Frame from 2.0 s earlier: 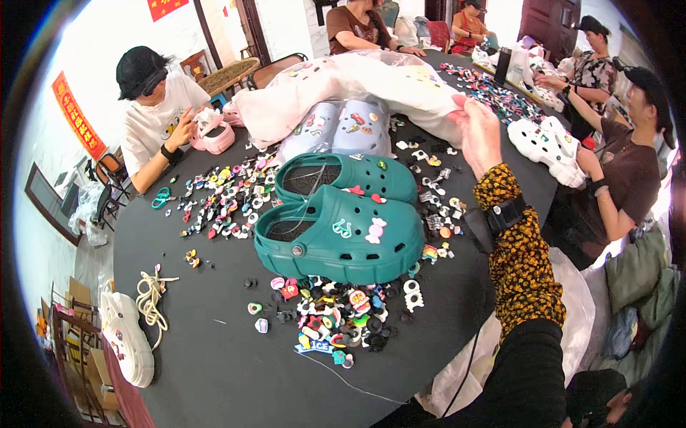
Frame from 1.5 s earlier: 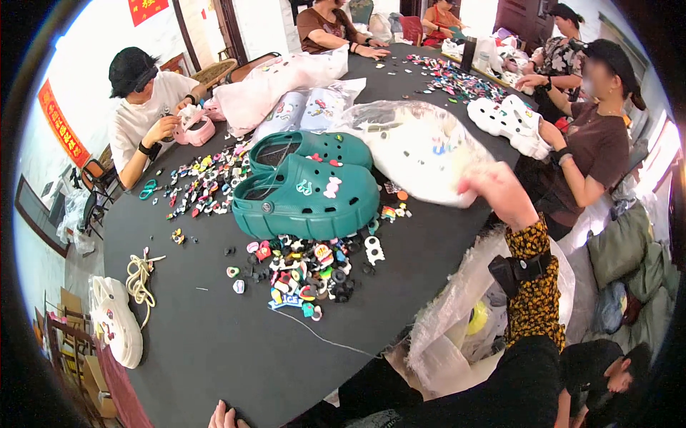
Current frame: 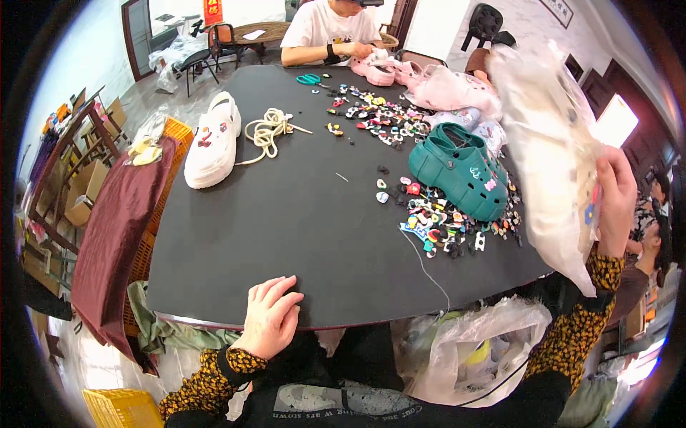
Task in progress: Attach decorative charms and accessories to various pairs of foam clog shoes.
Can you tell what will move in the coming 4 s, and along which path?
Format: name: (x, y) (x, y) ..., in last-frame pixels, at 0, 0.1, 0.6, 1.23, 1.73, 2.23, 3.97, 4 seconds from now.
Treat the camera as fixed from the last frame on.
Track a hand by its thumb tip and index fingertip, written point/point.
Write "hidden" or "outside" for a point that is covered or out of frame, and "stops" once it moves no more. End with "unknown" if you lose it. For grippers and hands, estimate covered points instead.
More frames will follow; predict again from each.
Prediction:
clear plastic shoe bag: (549, 160) (509, 150) (272, 232) (292, 218) (332, 195) (339, 200) (357, 204) (350, 204)
beige clog with blue flower charm: (563, 193) (526, 183) (286, 247) (308, 232) (363, 193) (369, 204) (388, 194) (388, 194)
beige clog with leaf charm: (536, 112) (488, 101) (259, 193) (278, 179) (305, 180) (315, 185) (326, 199) (326, 199)
left hand: (290, 308)/(295, 297) (281, 307)/(286, 293) (181, 275)/(174, 246) (225, 264)/(235, 234) (284, 264)/(299, 237) (299, 260)/(320, 236) (321, 208)/(326, 192) (319, 209)/(323, 192)
right hand: (599, 158)/(591, 155) (572, 135)/(562, 130) (349, 228)/(340, 218) (348, 278)/(342, 249) (355, 280)/(351, 253) (350, 306)/(348, 278) (416, 242)/(431, 205) (415, 243)/(429, 206)

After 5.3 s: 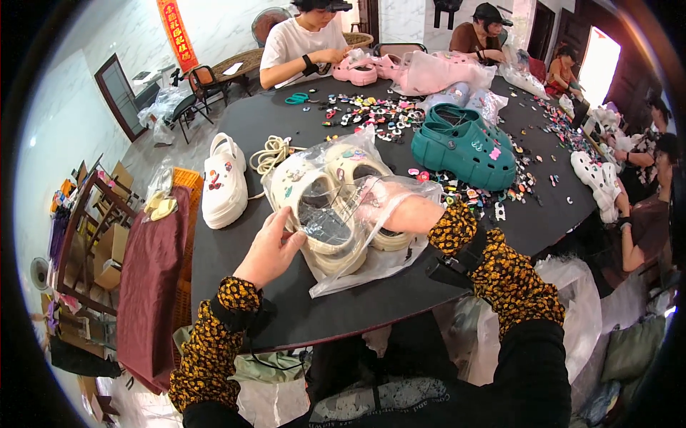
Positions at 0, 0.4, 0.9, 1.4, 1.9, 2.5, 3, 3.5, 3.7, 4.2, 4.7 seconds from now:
clear plastic shoe bag: (338, 209) (336, 202) (336, 202) (375, 217) (384, 250) (317, 234) (321, 240) (338, 246) (333, 241) (310, 238) (337, 219)
beige clog with blue flower charm: (364, 187) (362, 177) (364, 178) (386, 177) (403, 214) (473, 207) (516, 195) (529, 179) (546, 174) (549, 121) (407, 157)
beige clog with leaf charm: (316, 212) (316, 208) (319, 209) (367, 244) (405, 306) (439, 277) (479, 251) (487, 226) (503, 217) (494, 178) (349, 202)
left hand: (301, 235)/(290, 208) (309, 237)/(297, 210) (316, 248)/(304, 213) (269, 213)/(264, 202) (273, 192)/(281, 198) (222, 182)/(233, 185) (223, 200)/(235, 208) (276, 273)/(272, 236) (264, 257)/(264, 230) (265, 211)/(263, 188) (244, 200)/(243, 181)
right hand: (356, 216)/(360, 202) (336, 211)/(349, 199) (352, 213)/(354, 201) (406, 231)/(393, 208) (442, 262)/(418, 248) (479, 251)/(473, 233) (510, 243)/(514, 233) (520, 229)/(528, 223) (537, 224)/(544, 216) (541, 194)/(548, 174) (397, 191)/(404, 189)

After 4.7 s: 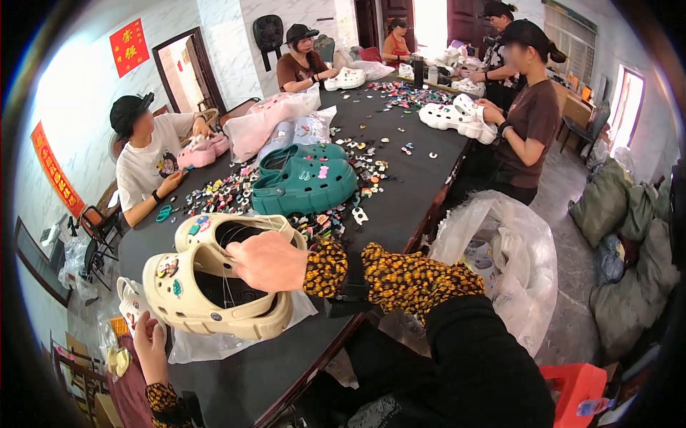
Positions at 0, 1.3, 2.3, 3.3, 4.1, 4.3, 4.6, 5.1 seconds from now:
beige clog with blue flower charm: (230, 235) (236, 282) (236, 284) (246, 277) (243, 289) (241, 297) (234, 322) (229, 330)
beige clog with leaf charm: (214, 293) (207, 312) (206, 313) (212, 315) (200, 304) (191, 289) (197, 276) (210, 283)
left hand: (159, 327)/(151, 311) (218, 347)/(201, 326) (239, 349)/(228, 336) (205, 305)/(197, 309) (212, 299)/(205, 307) (200, 304)/(196, 310) (187, 311)/(187, 312) (191, 319)/(187, 307)
right hand: (241, 265)/(247, 259) (263, 295)/(251, 281) (251, 298)/(240, 281) (282, 309)/(267, 296) (278, 344)/(257, 323) (281, 365)/(254, 347) (298, 353)/(276, 349) (308, 244)/(298, 242)

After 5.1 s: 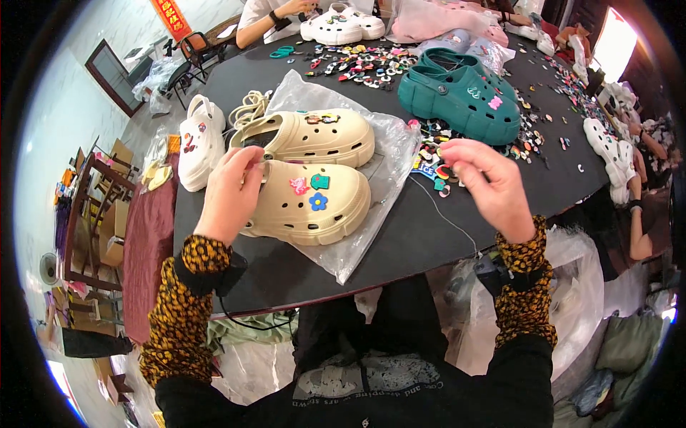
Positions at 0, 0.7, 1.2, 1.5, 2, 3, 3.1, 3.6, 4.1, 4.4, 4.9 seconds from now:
beige clog with blue flower charm: (298, 201) (299, 203) (300, 203) (301, 203) (300, 204) (287, 202) (288, 201) (287, 202) (282, 200) stops
green avocado charm: hidden hidden hidden hidden (446, 140) (293, 209) stops
left hand: (260, 168)/(262, 153) (278, 186)/(289, 187) (269, 194)/(281, 197) (269, 195)/(282, 194) (268, 196)/(282, 198) (280, 194)/(287, 198) (280, 194)/(287, 199) (283, 195)/(292, 197) (283, 193)/(288, 201) stops
right hand: (459, 165)/(449, 156) (465, 142)/(459, 139) (456, 146)/(454, 144) (456, 150)/(451, 144) (451, 141)/(449, 138) (312, 221)/(300, 209) (315, 221)/(302, 210) (309, 219)/(302, 208) (308, 221)/(299, 210) (311, 220)/(299, 211) (315, 218)/(298, 207)

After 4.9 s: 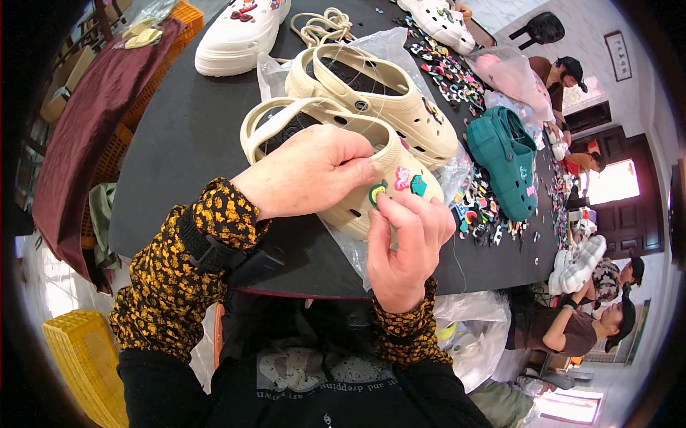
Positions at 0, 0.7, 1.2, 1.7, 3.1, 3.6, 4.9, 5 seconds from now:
beige clog with blue flower charm: (354, 167) (357, 160) (361, 166) (380, 184) (387, 188) (383, 183) (409, 196) (409, 196)
green avocado charm: (377, 194) (373, 183) (375, 183) (390, 201) stops
teal charm: hidden hidden hidden hidden hidden (476, 208) (419, 131) (419, 132)
left hand: (373, 168)/(354, 173) (370, 163)/(352, 166) (358, 166)/(351, 163) (351, 160)/(345, 162) (348, 153)/(340, 160) (344, 156)/(337, 160) (374, 122)/(362, 117) (376, 123)/(368, 119)
right hand: (378, 212)/(384, 197) (365, 233)/(372, 192) (360, 235)/(371, 195) (509, 211)/(508, 202) (474, 217)/(469, 218) (479, 210)/(471, 210) (431, 143)/(435, 132) (431, 145)/(435, 132)

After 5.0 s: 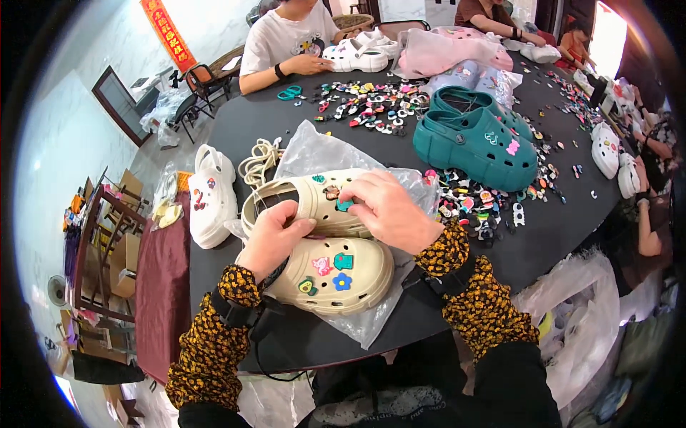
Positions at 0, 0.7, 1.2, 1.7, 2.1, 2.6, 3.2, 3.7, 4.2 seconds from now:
beige clog with leaf charm: (316, 203) (322, 198) (340, 201) (339, 201) (337, 203) (335, 205) (339, 207) (334, 203) (310, 217)
teal charm: (344, 204) (349, 181) (360, 169) (356, 175) (352, 178) (346, 185) (337, 193) (337, 193) hidden
left hand: (310, 222)/(306, 222) (304, 189)/(296, 199) (334, 174)/(324, 185) (338, 172)/(327, 182) (338, 175)/(332, 184) (338, 181)/(337, 187) (317, 198)/(318, 198) (228, 235)/(231, 221) (237, 254)/(244, 250)
right hand: (355, 209)/(348, 199) (360, 193)/(359, 181) (372, 177)/(371, 171) (368, 187)/(363, 177) (368, 198)/(359, 182) (364, 206)/(356, 189) (384, 180)/(368, 174) (393, 167)/(382, 161) (341, 193)/(333, 182)

